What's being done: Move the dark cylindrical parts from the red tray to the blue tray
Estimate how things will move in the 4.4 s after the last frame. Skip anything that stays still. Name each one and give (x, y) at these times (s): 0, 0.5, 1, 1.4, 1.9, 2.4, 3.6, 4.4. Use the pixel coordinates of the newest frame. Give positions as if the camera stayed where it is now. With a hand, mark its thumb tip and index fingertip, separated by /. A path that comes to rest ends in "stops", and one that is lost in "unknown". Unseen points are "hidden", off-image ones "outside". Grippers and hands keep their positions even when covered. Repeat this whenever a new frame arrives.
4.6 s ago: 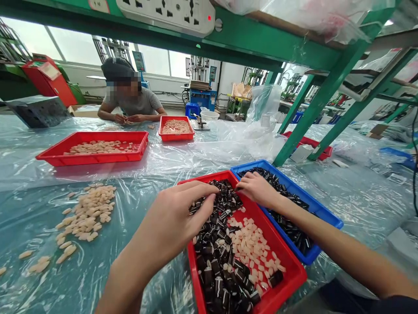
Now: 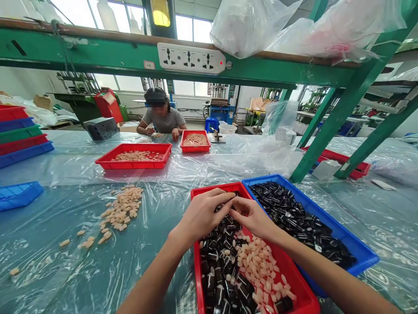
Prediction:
left hand: (230, 203)/(237, 197) (232, 208)/(236, 204) (237, 203)/(238, 201) (238, 200)/(241, 198) (249, 226)/(257, 227) (237, 217)/(247, 218) (233, 211)/(236, 210) (236, 203)/(239, 197)
right hand: (227, 209)/(226, 211) (233, 208)/(231, 205) (233, 206)/(231, 202) (242, 204)/(237, 202) (281, 214)/(272, 197) (248, 216)/(246, 213) (249, 220)/(248, 221) (239, 206)/(235, 201)

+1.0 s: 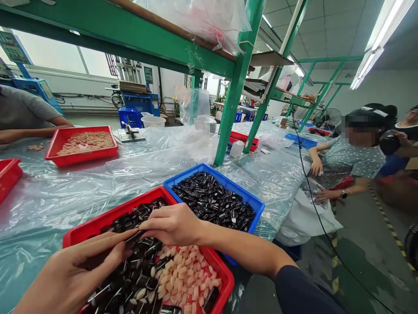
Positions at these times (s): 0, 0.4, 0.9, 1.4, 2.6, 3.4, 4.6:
dark cylindrical part: hidden hidden hidden hidden hidden (144, 228) (157, 236)
left hand: (130, 241)/(137, 232) (123, 241)/(132, 233) (152, 264)/(169, 253) (121, 270)/(146, 256) (120, 260)/(134, 248) (132, 238)/(140, 224) (143, 250)/(156, 233)
right hand: (138, 237)/(139, 230) (141, 236)/(138, 232) (202, 213)/(192, 199) (175, 227)/(174, 225) (175, 233)/(175, 234) (141, 238)/(137, 231) (163, 234)/(151, 239)

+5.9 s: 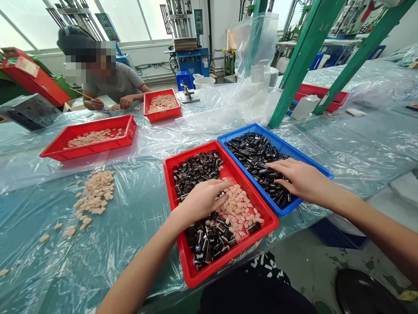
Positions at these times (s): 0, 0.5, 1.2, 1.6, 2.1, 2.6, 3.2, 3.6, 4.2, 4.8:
dark cylindrical part: (253, 228) (240, 213) (224, 194) (203, 164) (209, 165) (210, 166) (209, 167) (211, 172) (209, 169) hidden
left hand: (226, 194)/(233, 187) (213, 195)/(219, 193) (202, 171)/(206, 166) (199, 167)/(205, 155) (204, 168)/(210, 162) (207, 173)/(210, 171) (203, 167)/(207, 165) (205, 173)/(212, 172) (205, 170)/(209, 169) (219, 205)/(222, 209)
right hand: (274, 176)/(265, 167) (253, 219)/(253, 223) (228, 197)/(231, 197) (206, 167)/(206, 168) (211, 170)/(205, 165) (214, 170)/(207, 164) (215, 173)/(203, 166) (215, 177)/(203, 166) (216, 173)/(204, 162) (250, 142)/(249, 133)

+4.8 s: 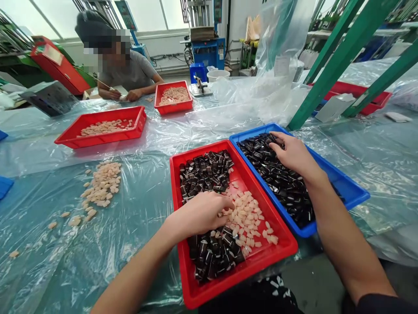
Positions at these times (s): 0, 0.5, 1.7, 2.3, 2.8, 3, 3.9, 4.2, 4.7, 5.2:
dark cylindrical part: hidden hidden (234, 239) (208, 182) (208, 189) (209, 179) (216, 164) (218, 168) (218, 164) (215, 177)
left hand: (227, 214)/(230, 218) (232, 234)/(229, 235) (230, 244)/(225, 240) (211, 189)/(202, 195) (207, 194)/(204, 195) (211, 185)/(209, 178) (211, 168)/(208, 166) (213, 171)/(210, 170) (207, 163)/(210, 163) (207, 176)/(214, 172)
right hand: (268, 144)/(267, 133) (256, 151)/(254, 139) (241, 165)/(235, 159) (208, 192)/(220, 187) (207, 202)/(208, 189) (212, 185)/(211, 182) (218, 167)/(217, 166) (222, 169)/(217, 168) (221, 169)/(219, 177) (219, 179)/(215, 176)

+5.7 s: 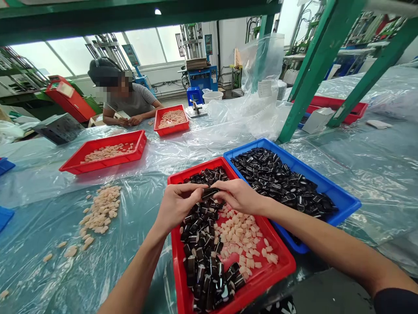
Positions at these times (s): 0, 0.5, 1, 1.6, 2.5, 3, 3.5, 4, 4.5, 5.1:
dark cylindrical part: hidden hidden hidden (236, 278) (241, 260) (213, 197) (210, 181) (214, 189) (216, 189) (215, 194)
left hand: (204, 191)/(208, 188) (218, 208)/(229, 203) (205, 208)/(217, 200) (197, 207)/(210, 202) (200, 208)/(210, 211) (208, 201)/(212, 196) (206, 186)/(202, 190) (210, 190)/(210, 192) (207, 191)/(213, 187) (206, 199)/(214, 195)
right hand: (214, 195)/(210, 196) (269, 190)/(259, 180) (261, 200)/(262, 202) (242, 283)/(242, 282) (250, 264)/(252, 267) (212, 204)/(214, 205) (209, 186)/(212, 189) (213, 195)/(210, 195) (218, 193)/(213, 192) (222, 195)/(216, 194)

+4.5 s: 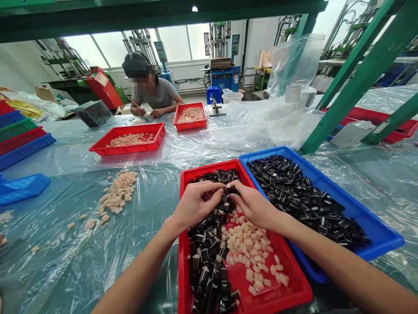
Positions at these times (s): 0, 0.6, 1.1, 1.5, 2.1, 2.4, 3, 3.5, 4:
dark cylindrical part: (231, 191) (228, 196) (229, 197) (229, 201) (231, 198) (230, 197) hidden hidden hidden
left hand: (222, 192)/(228, 188) (219, 200)/(227, 197) (222, 194)/(229, 192) (223, 200)/(229, 201) (223, 199)/(229, 199) (221, 195)/(227, 195) (218, 186)/(222, 185) (206, 180)/(213, 181) (200, 181)/(209, 179)
right hand: (231, 196)/(226, 193) (235, 198)/(229, 196) (232, 203)/(230, 202) (232, 206)/(232, 208) (237, 201)/(230, 199) (233, 202)/(228, 200) (272, 175)/(268, 166) (237, 194)/(233, 191) (223, 219)/(229, 210)

